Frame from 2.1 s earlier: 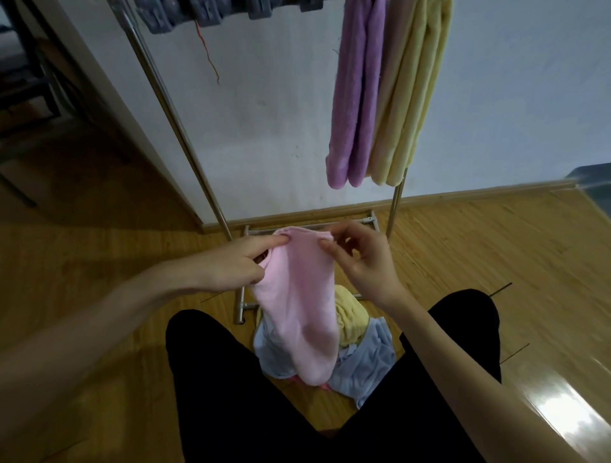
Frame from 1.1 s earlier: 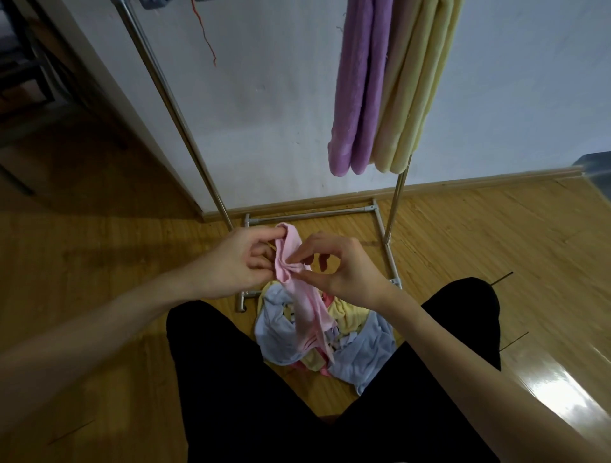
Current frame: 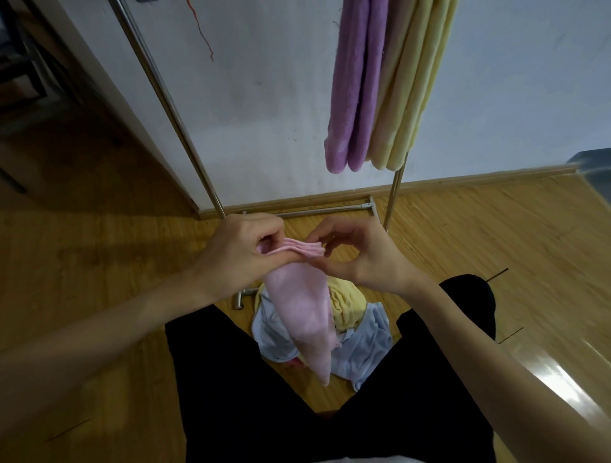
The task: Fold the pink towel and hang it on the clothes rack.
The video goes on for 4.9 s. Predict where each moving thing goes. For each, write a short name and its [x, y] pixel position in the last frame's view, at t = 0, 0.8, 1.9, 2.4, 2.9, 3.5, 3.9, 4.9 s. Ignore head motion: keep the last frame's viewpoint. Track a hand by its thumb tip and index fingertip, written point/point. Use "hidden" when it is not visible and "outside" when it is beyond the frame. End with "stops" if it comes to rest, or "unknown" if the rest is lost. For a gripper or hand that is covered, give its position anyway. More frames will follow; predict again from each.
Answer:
pink towel: [304, 305] [308, 274] [304, 264] [298, 265] [315, 242] [329, 205] [360, 45] outside
left hand: [310, 250]/[277, 250] [296, 236]/[275, 209] [306, 231]/[311, 236] [334, 225]/[333, 231] [306, 239]/[300, 239] [282, 184]/[309, 195] [290, 55]/outside outside
right hand: [310, 260]/[305, 242] [306, 222]/[304, 215] [381, 256]/[393, 246] [335, 262]/[311, 237] [357, 228]/[354, 231] [399, 195]/[361, 209] [427, 38]/[374, 17] outside

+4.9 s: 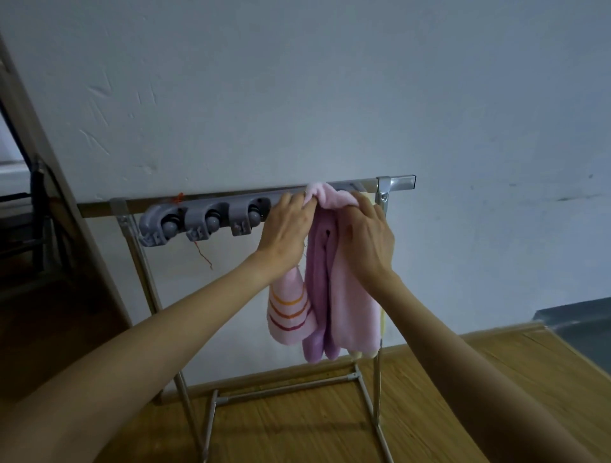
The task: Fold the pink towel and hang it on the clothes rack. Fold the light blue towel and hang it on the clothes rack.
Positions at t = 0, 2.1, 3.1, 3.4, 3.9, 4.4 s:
pink towel: [332, 199] [348, 243] [315, 240] [344, 341] stops
left hand: [287, 226]/[311, 197] [345, 302]/[313, 291] [321, 336]/[312, 330] [303, 392]/[298, 366] outside outside
right hand: [349, 218]/[340, 211] [354, 291]/[343, 274] [338, 317]/[340, 320] [353, 382]/[346, 361] outside outside

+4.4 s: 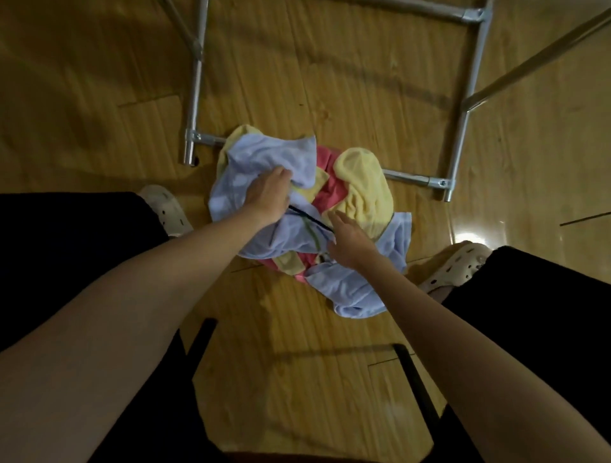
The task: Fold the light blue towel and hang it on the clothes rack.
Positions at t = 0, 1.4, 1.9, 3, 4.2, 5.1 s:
light blue striped towel: [263, 196] [293, 224] [369, 364] [287, 346] [196, 443] outside
left hand: [287, 191]/[288, 176] [257, 211]/[292, 220] unknown
right hand: [329, 239]/[331, 210] [352, 312]/[338, 257] unknown

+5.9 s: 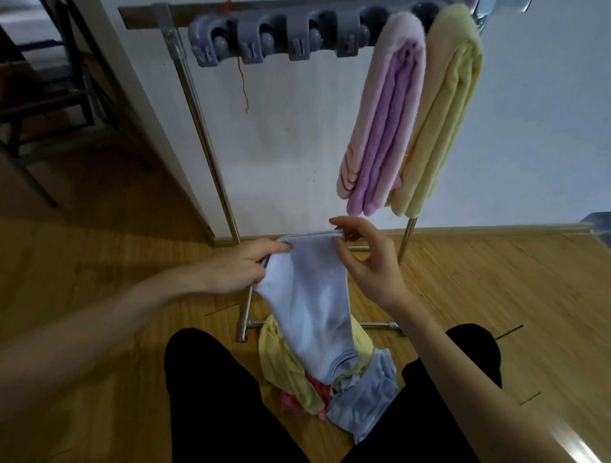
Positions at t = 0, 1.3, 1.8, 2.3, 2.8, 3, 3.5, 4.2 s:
light blue striped towel: [313, 301] [304, 318] [302, 312] [313, 328] [298, 306] [289, 301] [332, 290] [303, 339]
left hand: [268, 276]/[294, 248] [283, 287]/[292, 246] [269, 282]/[273, 245] [299, 269]/[298, 259] [294, 277]/[291, 246] [274, 321]/[277, 295] [299, 309]/[302, 314] [328, 305]/[330, 309]
right hand: [339, 239]/[334, 220] [290, 303]/[289, 270] [314, 272]/[306, 256] [328, 274]/[321, 256] [307, 238]/[303, 235] [297, 233]/[290, 232] [399, 228]/[393, 238] [333, 327]/[316, 297]

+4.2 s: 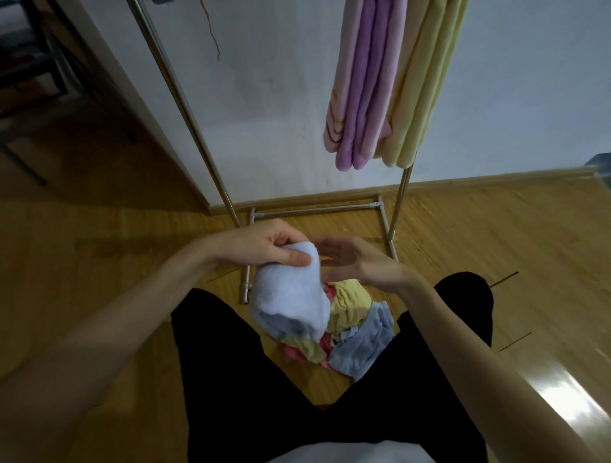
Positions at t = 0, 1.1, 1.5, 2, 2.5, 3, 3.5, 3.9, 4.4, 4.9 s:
light blue striped towel: [289, 291] [296, 236] [301, 208] outside outside outside [323, 62] [331, 73] [324, 62] [328, 55]
left hand: [312, 257]/[315, 262] [275, 210]/[278, 195] [251, 193]/[268, 210] outside outside outside [305, 0]/outside [301, 16]/outside [322, 114]/[291, 82] [296, 132]/[286, 139]
right hand: [320, 280]/[303, 252] [350, 227]/[317, 229] [357, 189]/[327, 207] outside/[308, 1] outside [353, 27]/[344, 10] [353, 49]/[339, 17] [357, 49]/[337, 14] [340, 53]/outside [332, 101]/[343, 104]

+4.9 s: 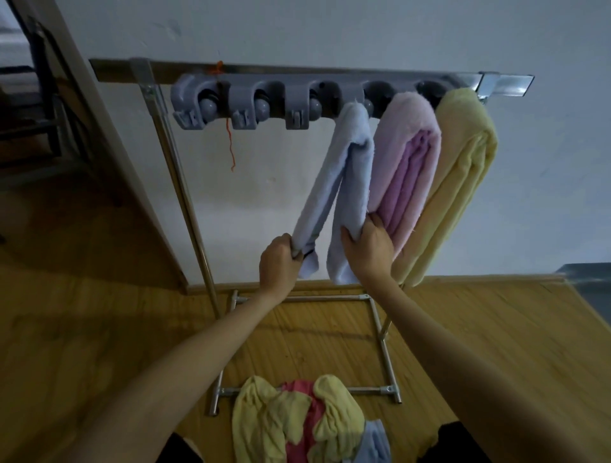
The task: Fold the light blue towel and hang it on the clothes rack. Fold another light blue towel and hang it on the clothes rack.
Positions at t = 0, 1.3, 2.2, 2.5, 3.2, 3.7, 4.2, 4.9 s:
light blue striped towel: [344, 181] [329, 267] stops
light blue towel: [372, 444] [372, 444] [361, 447] [360, 444] [361, 455] outside outside outside
left hand: [305, 248]/[293, 253] [295, 428]/[295, 410] outside outside outside/[334, 462] [341, 421]/[342, 415] [330, 365]/[330, 360] [327, 343]/[324, 334]
right hand: [347, 225]/[357, 228] [358, 424]/[361, 403] outside/[345, 454] outside/[344, 456] outside [364, 430]/[360, 429] [361, 415]/[380, 426] [340, 439]/[327, 400]

